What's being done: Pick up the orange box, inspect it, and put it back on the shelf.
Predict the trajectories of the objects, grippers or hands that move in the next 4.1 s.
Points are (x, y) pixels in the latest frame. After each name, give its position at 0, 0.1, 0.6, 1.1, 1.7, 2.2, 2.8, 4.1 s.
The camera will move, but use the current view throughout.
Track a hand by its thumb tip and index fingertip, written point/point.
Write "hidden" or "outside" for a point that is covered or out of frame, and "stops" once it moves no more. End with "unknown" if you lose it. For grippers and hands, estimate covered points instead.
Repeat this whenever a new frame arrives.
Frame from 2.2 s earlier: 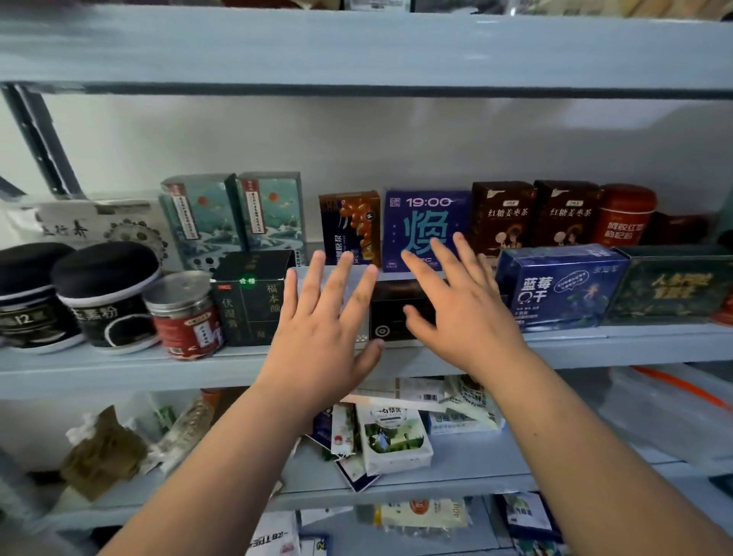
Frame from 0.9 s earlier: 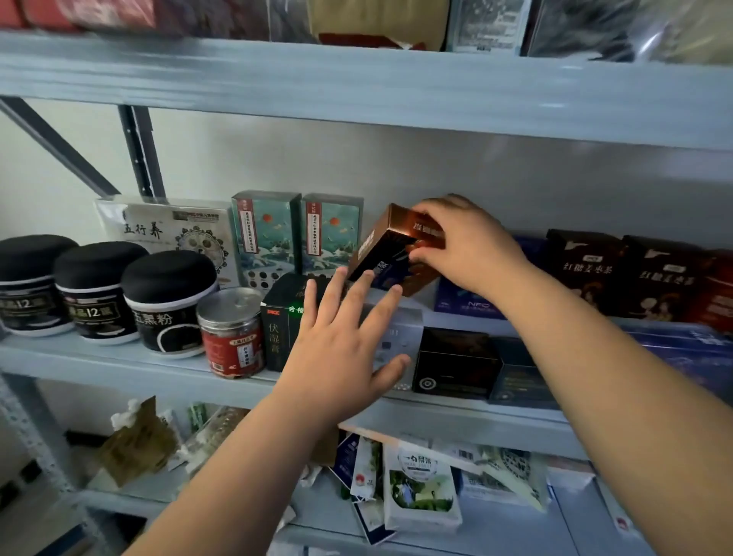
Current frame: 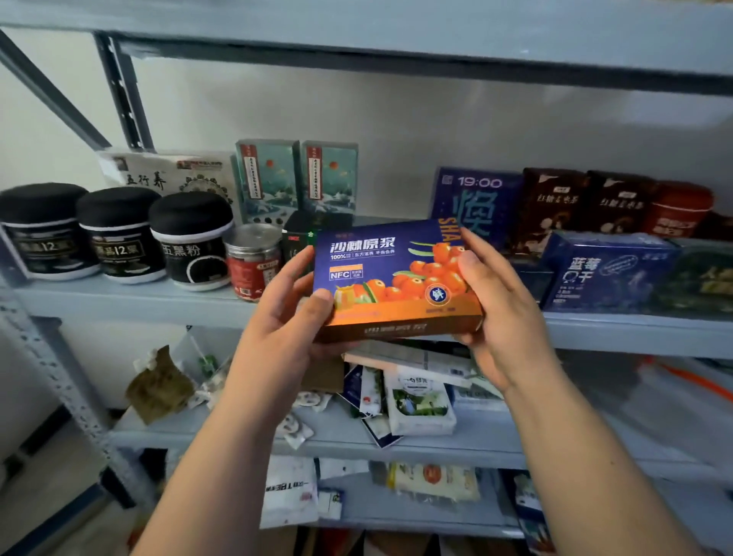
orange and blue sea buckthorn juice box: (395, 279) (392, 296) (331, 315) (380, 331) (360, 342) (334, 358) (329, 368) (337, 363)
left hand: (330, 286)/(314, 248) (341, 313)/(310, 262) (320, 372)/(283, 331) (334, 370)/(336, 364) (326, 388)/(330, 351) (326, 375)/(301, 337) (325, 393)/(351, 362) (291, 388)/(298, 360)
right hand: (459, 253)/(456, 230) (456, 264)/(452, 244) (429, 298)/(415, 270) (430, 338)/(424, 306) (413, 370)/(409, 319) (355, 375)/(367, 331) (358, 358)/(348, 329) (388, 388)/(397, 323)

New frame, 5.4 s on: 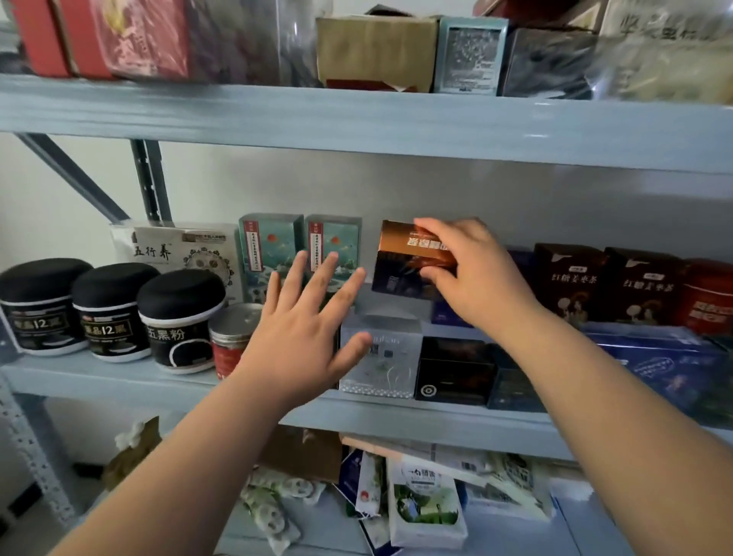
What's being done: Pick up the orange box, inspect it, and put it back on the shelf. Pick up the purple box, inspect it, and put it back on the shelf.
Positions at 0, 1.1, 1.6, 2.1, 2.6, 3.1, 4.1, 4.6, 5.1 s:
orange and blue sea buckthorn juice box: (410, 259) (399, 273) stops
purple 19:00 NFC box: (458, 307) (458, 307) (458, 307) (542, 287) (583, 270) outside outside outside outside
left hand: (368, 328)/(359, 264) (410, 272)/(407, 234) (486, 264)/(496, 222) (498, 288)/(486, 259) (504, 278)/(503, 242) (578, 292)/(585, 194) (399, 546)/(419, 497) outside/(370, 456) outside/(395, 482)
right hand: (425, 268)/(417, 216) (410, 275)/(421, 215) (530, 289)/(549, 225) (562, 288)/(568, 225) (571, 302)/(588, 208) (607, 333)/(632, 285) (591, 475)/(538, 474) (591, 551)/(541, 458) outside/(486, 493)

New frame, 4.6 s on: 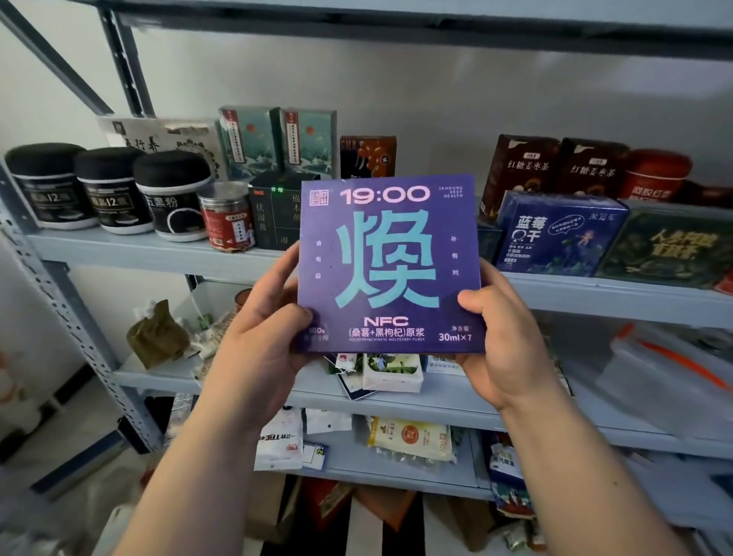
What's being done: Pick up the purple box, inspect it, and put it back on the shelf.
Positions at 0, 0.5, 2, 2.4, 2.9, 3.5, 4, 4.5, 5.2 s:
purple 19:00 NFC box: (389, 264) (363, 281) (359, 315) (352, 320) (346, 330) (361, 364) (356, 346) (389, 352) (413, 255)
left hand: (310, 313)/(313, 248) (369, 334)/(343, 292) (279, 328)/(308, 314) (313, 339)/(318, 322) (327, 366)/(333, 356) (334, 372)/(347, 394) (345, 368)/(370, 364) (340, 348)/(381, 356) (387, 302)/(371, 254)
right hand: (458, 297)/(440, 255) (393, 310)/(385, 254) (413, 345)/(418, 291) (405, 335)/(412, 294) (385, 350)/(374, 303) (407, 315)/(394, 311) (383, 344)/(374, 314) (393, 366)/(454, 280) (434, 274)/(448, 167)

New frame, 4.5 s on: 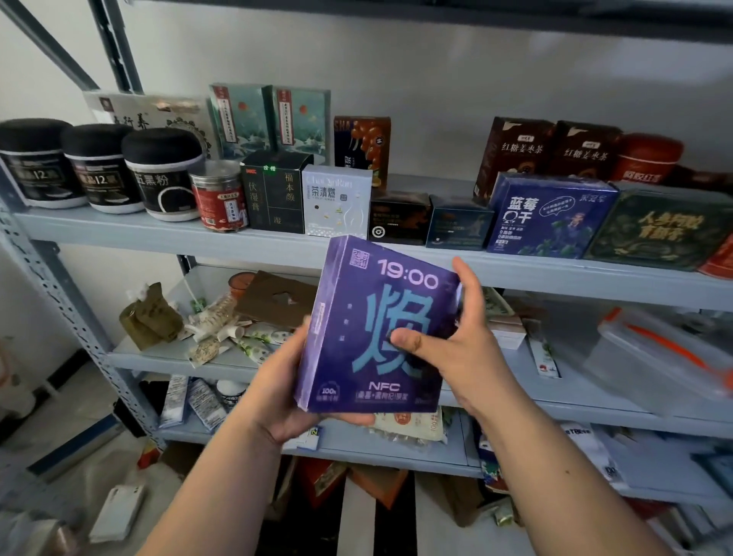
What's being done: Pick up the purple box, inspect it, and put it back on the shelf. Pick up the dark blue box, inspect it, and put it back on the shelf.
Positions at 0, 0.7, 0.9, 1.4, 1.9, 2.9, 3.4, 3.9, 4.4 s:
purple 19:00 NFC box: (380, 327) (403, 235) (426, 166) (434, 110) (441, 142) (430, 156) stops
dark blue dried blueberry box: (550, 217) (550, 217) (550, 217) (550, 217) (550, 217) (550, 217) (550, 217) (554, 213) (622, 215)
left hand: (333, 321)/(373, 331) (378, 276)/(364, 230) (395, 208)/(383, 161) (414, 153)/(384, 74) (438, 161)/(415, 102) (470, 179)/(456, 133) (543, 185)/(530, 143) (548, 190)/(548, 157) (607, 167)/(584, 143)
right hand: (384, 339)/(445, 258) (425, 249)/(441, 141) (452, 187)/(462, 54) (459, 123)/(467, 53) (454, 141)/(446, 94) (452, 118)/(468, 72) (562, 204)/(590, 141) (582, 228)/(613, 162) (683, 220)/(711, 150)

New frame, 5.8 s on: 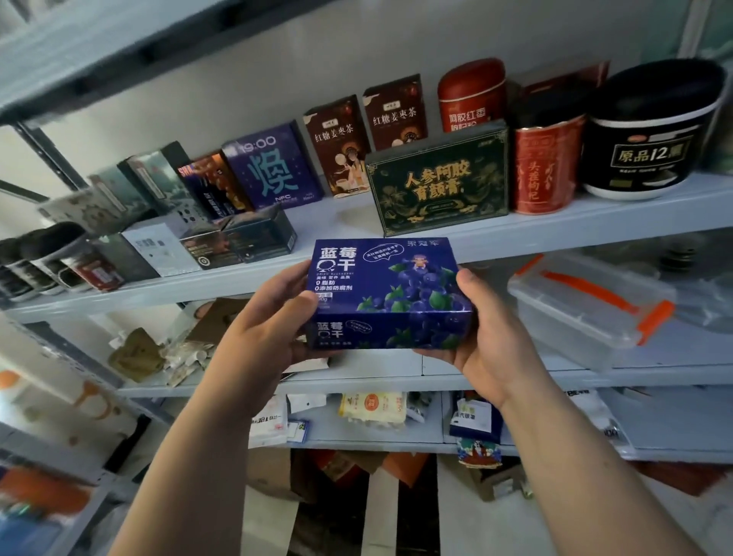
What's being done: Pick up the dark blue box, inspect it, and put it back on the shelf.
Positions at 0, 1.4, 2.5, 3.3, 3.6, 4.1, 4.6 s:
dark blue dried blueberry box: (387, 292) (361, 269) (374, 288) (382, 294) (391, 296) (375, 317) (362, 291)
left hand: (312, 298)/(318, 264) (386, 353)/(342, 301) (337, 351)/(314, 291) (347, 344)/(338, 313) (355, 349)/(353, 320) (353, 339)/(405, 340) (315, 309)/(344, 302)
right hand: (452, 275)/(435, 264) (402, 314)/(418, 247) (425, 335)/(435, 263) (437, 291)/(434, 256) (438, 292)/(429, 256) (399, 332)/(415, 272) (387, 310)/(402, 259)

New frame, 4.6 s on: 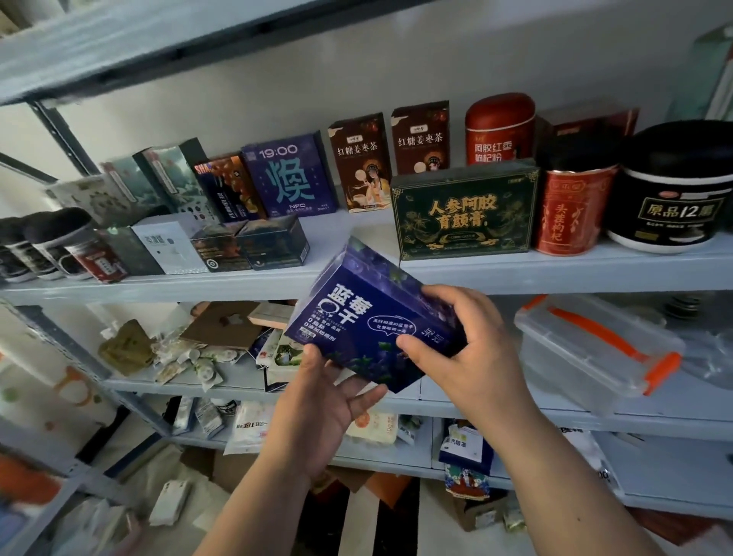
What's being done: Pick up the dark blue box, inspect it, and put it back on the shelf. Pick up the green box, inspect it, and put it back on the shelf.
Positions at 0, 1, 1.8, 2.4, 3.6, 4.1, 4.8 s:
dark blue dried blueberry box: (376, 315) (319, 226) (332, 218) stops
dark green box with gold lettering: (465, 211) (465, 211) (465, 211) (465, 211) (399, 278) (348, 330) (283, 336)
left hand: (331, 335)/(355, 325) (273, 256)/(271, 205) (289, 241)/(276, 196) (459, 199)/(473, 144) (328, 288)/(321, 234) (262, 330)/(273, 296) (311, 400)/(237, 316)
right hand: (402, 340)/(421, 288) (305, 234)/(300, 167) (326, 240)/(321, 163) (465, 266)/(480, 177) (469, 277)/(452, 268) (417, 330)/(407, 311) (239, 383)/(300, 307)

